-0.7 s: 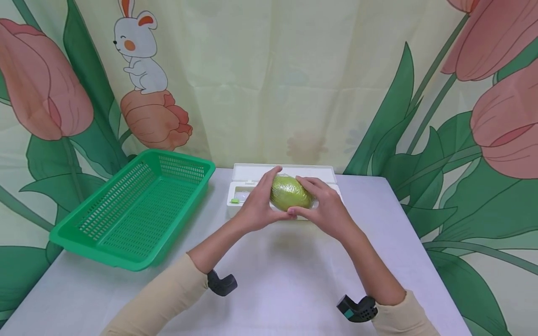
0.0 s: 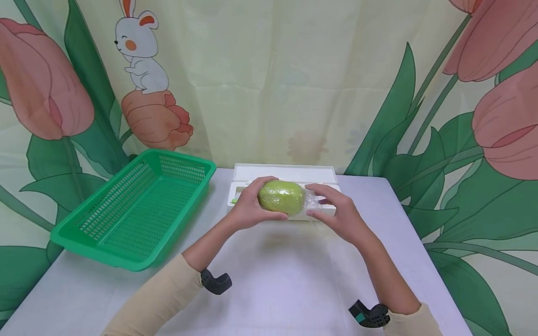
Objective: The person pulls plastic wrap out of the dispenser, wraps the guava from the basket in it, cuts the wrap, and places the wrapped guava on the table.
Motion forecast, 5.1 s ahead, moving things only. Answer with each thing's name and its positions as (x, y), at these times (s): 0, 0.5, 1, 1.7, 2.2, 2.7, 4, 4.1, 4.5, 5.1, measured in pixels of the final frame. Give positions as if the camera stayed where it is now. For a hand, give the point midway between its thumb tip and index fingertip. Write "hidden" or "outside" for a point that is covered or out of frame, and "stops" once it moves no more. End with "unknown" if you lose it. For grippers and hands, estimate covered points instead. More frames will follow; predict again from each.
green guava: (282, 198) (287, 203) (277, 189) (285, 193) (286, 198) (292, 194) (286, 188) stops
clear plastic wrap: (294, 200) (298, 203) (292, 190) (286, 196) (286, 200) (287, 196) (286, 191) stops
left hand: (286, 199) (290, 204) (280, 191) (289, 195) (289, 194) (279, 192) (274, 192) stops

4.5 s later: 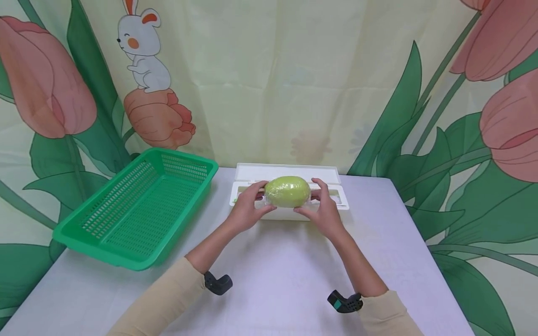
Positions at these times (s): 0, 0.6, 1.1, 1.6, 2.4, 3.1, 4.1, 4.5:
green guava: (288, 191) (287, 189) (288, 183) (289, 179) (290, 174) (292, 172) (296, 166) (298, 164)
clear plastic wrap: (288, 195) (287, 193) (288, 188) (289, 185) (290, 181) (292, 179) (296, 176) (298, 175)
left hand: (275, 195) (275, 192) (277, 186) (276, 182) (277, 178) (278, 175) (278, 170) (279, 168)
right hand: (306, 194) (305, 194) (305, 188) (307, 184) (309, 180) (312, 176) (318, 172) (322, 169)

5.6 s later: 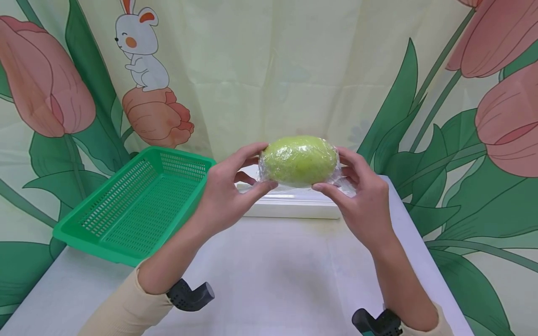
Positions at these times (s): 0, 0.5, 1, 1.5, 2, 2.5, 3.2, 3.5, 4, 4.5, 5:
green guava: (299, 161) (301, 164) (303, 170) (300, 171) (297, 180) (299, 189) (290, 196) (290, 195) (289, 193) stops
clear plastic wrap: (299, 172) (301, 174) (303, 179) (300, 179) (297, 185) (299, 192) (290, 199) (288, 199) (286, 196) (285, 194) (283, 193)
right hand: (326, 168) (330, 173) (333, 177) (325, 181) (323, 184) (317, 191) (303, 195) (299, 198) (297, 196) stops

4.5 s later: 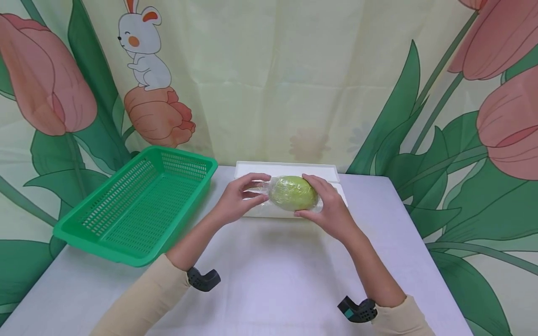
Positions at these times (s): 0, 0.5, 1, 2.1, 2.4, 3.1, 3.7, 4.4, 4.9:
clear plastic wrap: (287, 195) (285, 193) (291, 193) (295, 200) (297, 200) (296, 198) (287, 196) stops
left hand: (272, 190) (265, 179) (283, 187) (288, 197) (289, 197) (287, 194) (288, 192) (280, 187) (278, 192)
right hand: (301, 196) (301, 194) (301, 191) (316, 201) (318, 197) (316, 194) (296, 190) (300, 191) (302, 192)

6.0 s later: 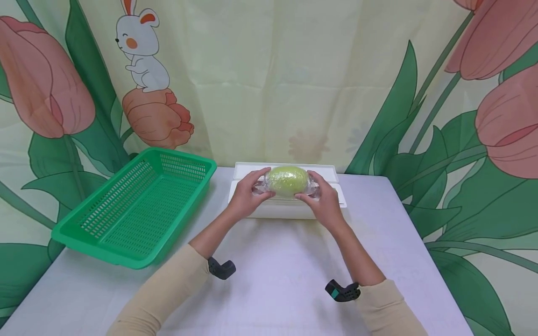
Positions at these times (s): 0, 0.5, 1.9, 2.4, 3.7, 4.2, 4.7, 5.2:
green guava: (288, 181) (291, 179) (293, 189) (293, 202) (284, 222) (283, 221) (283, 224) (281, 234)
clear plastic wrap: (288, 187) (290, 184) (292, 191) (291, 202) (284, 221) (283, 221) (283, 222) (281, 228)
left hand: (275, 182) (276, 179) (277, 188) (277, 203) (273, 221) (272, 225) (269, 220) (250, 208)
right hand: (305, 184) (307, 180) (312, 189) (311, 203) (300, 224) (299, 227) (300, 224) (296, 216)

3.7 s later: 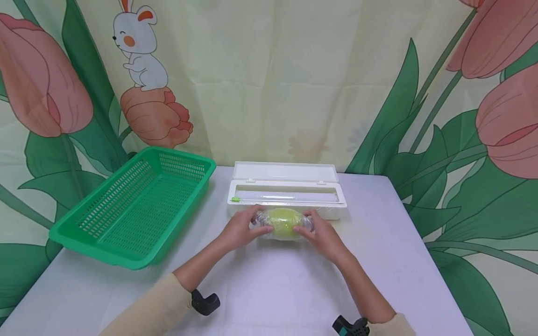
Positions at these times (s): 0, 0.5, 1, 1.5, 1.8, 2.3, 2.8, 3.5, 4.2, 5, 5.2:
green guava: (283, 223) (282, 222) (283, 225) (280, 236) stops
small green cutter slider: (235, 199) (235, 199) (235, 199) (235, 199) (235, 199) (235, 199) (236, 200) (233, 198) (239, 199) (256, 199) (256, 199)
left hand: (273, 220) (272, 225) (269, 220) (250, 208) (242, 203) (240, 201) (244, 201) (238, 200) (240, 202) (248, 199) (248, 196)
right hand: (300, 224) (298, 226) (300, 224) (296, 216) (292, 212) (310, 205) (335, 201) (341, 198) (341, 199) (340, 196) (334, 193)

